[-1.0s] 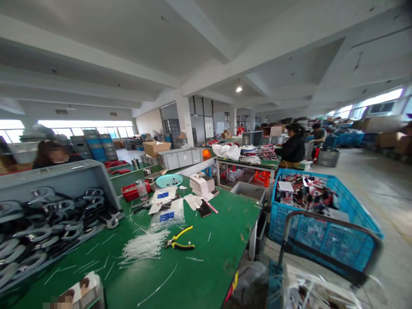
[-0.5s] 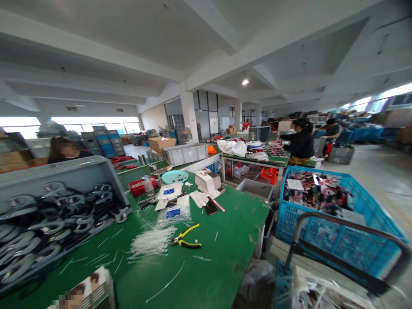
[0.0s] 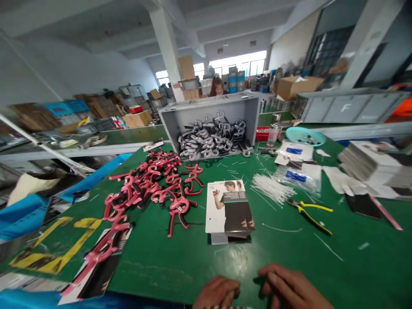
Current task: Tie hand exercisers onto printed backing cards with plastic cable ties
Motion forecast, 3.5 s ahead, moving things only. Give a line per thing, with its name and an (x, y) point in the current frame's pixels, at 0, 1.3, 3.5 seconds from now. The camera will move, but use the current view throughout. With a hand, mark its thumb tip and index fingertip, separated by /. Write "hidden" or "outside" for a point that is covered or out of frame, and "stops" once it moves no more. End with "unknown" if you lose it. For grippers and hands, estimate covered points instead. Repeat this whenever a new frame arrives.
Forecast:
printed backing card: (229, 206) (202, 205) (198, 203)
white plastic cable tie: hidden (232, 173) (203, 193)
left hand: (233, 289)/(244, 284) (193, 205)/(195, 203) unknown
right hand: (266, 265)/(255, 268) (227, 183)/(229, 185) (203, 190)/(203, 195)

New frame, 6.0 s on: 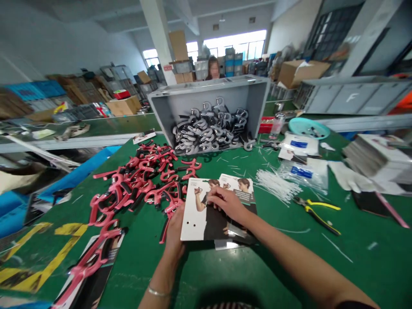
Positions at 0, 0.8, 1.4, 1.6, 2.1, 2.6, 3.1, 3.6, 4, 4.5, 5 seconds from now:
printed backing card: (205, 210) (214, 202) (216, 227) (212, 232) (209, 216) (209, 221) (208, 226) (212, 239) (211, 258) (226, 220) (237, 213)
white plastic cable tie: hidden hidden (226, 195) (217, 201) (199, 191) hidden hidden hidden hidden hidden (230, 233)
left hand: (187, 205)/(195, 202) (199, 213)/(199, 206) (199, 214)/(203, 207) (199, 215)/(203, 207) (184, 198)/(190, 193) (193, 226)/(198, 225) (201, 217)/(203, 213) (200, 229)/(198, 218) (179, 244)/(188, 233) (209, 236)/(208, 231) (183, 225)/(179, 225)
right hand: (210, 199)/(210, 201) (264, 187)/(264, 187) (220, 197)/(219, 195) (216, 203)/(212, 200) (198, 193)/(198, 194) (198, 199)/(199, 201) (196, 203)/(197, 204) (198, 215)/(195, 218) (194, 245)/(195, 242) (259, 196)/(248, 190) (260, 201)/(255, 194)

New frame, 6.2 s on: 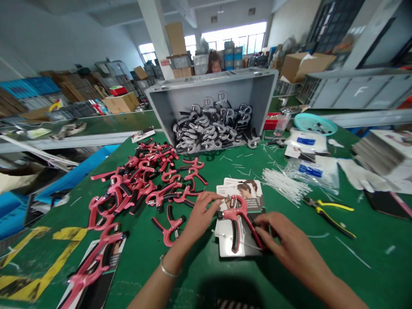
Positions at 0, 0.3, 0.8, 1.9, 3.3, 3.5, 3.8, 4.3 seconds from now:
printed backing card: (240, 227) (240, 227) (240, 227) (240, 227) (242, 214) (244, 226) (246, 227) (249, 227)
pink and black hand gripper: (238, 215) (238, 215) (238, 217) (237, 217) (232, 207) (240, 212) (242, 213) (243, 212)
white plastic cable tie: (221, 235) hidden hidden hidden hidden hidden (242, 234) (245, 233)
left hand: (223, 203)/(227, 201) (239, 208)/(242, 207) (239, 208)/(243, 209) (239, 210)/(242, 211) unknown
right hand: (255, 230)/(254, 227) (242, 219)/(240, 220) (243, 216)/(240, 219) (240, 211)/(240, 217) (238, 236)/(244, 234) (248, 242)/(247, 242) (248, 237)/(248, 240) (253, 235)/(257, 239)

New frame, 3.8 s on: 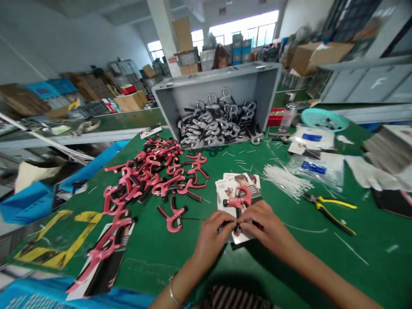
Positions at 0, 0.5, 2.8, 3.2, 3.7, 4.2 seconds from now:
printed backing card: (239, 215) (243, 215) (251, 197) (248, 199) (244, 197) (252, 218)
pink and black hand gripper: (239, 203) (241, 203) (245, 191) (245, 193) (241, 192) (249, 205)
yellow-handled cutting pliers: (325, 207) (325, 207) (334, 218) (269, 199) (263, 198) (270, 211)
left hand: (236, 222)/(239, 223) (238, 223)/(240, 224) (236, 203)/(235, 199) (238, 205)/(232, 198) (238, 204)/(232, 197) (240, 212)/(239, 207)
right hand: (241, 223)/(241, 227) (247, 222)/(250, 227) (328, 223)/(314, 229) (282, 206)/(265, 188) (274, 202)/(268, 197) (286, 213)/(271, 207)

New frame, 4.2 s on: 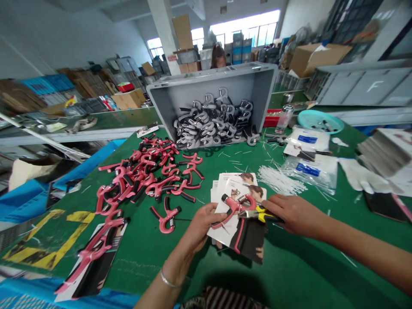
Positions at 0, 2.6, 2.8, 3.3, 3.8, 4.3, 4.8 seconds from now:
printed backing card: (238, 221) (100, 246) stops
printed backing card: hidden (235, 202) (235, 202) (216, 196) (209, 208) stops
pink and black hand gripper: (238, 209) hidden (94, 251) stops
yellow-handled cutting pliers: (261, 214) (279, 232) stops
white plastic cable tie: hidden hidden hidden (291, 208) (220, 183) (213, 189) (212, 194)
left hand: (230, 215)/(229, 209) (126, 194)/(122, 189) (182, 190)/(182, 183) (204, 196)/(203, 193) (194, 210)/(193, 206) (193, 208)/(193, 205) (203, 203)/(205, 202)
right hand: (276, 216)/(262, 209) (290, 210)/(287, 209) (287, 205)/(287, 205) (292, 196)/(292, 198) (216, 186)/(214, 185) (211, 190)/(207, 188) (211, 193)/(207, 195)

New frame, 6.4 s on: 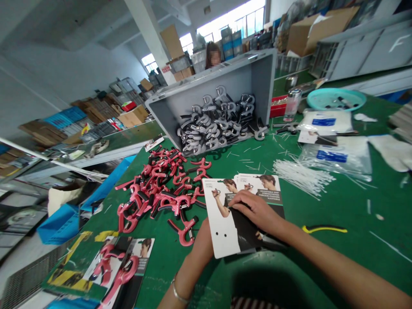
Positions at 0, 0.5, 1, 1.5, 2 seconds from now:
printed backing card: (229, 217) (230, 213) (225, 211) (234, 217) (252, 215)
right hand: (234, 205)/(231, 208) (236, 208)/(227, 209) (233, 206)/(233, 210) (294, 181)/(291, 181) (296, 170)/(294, 174)

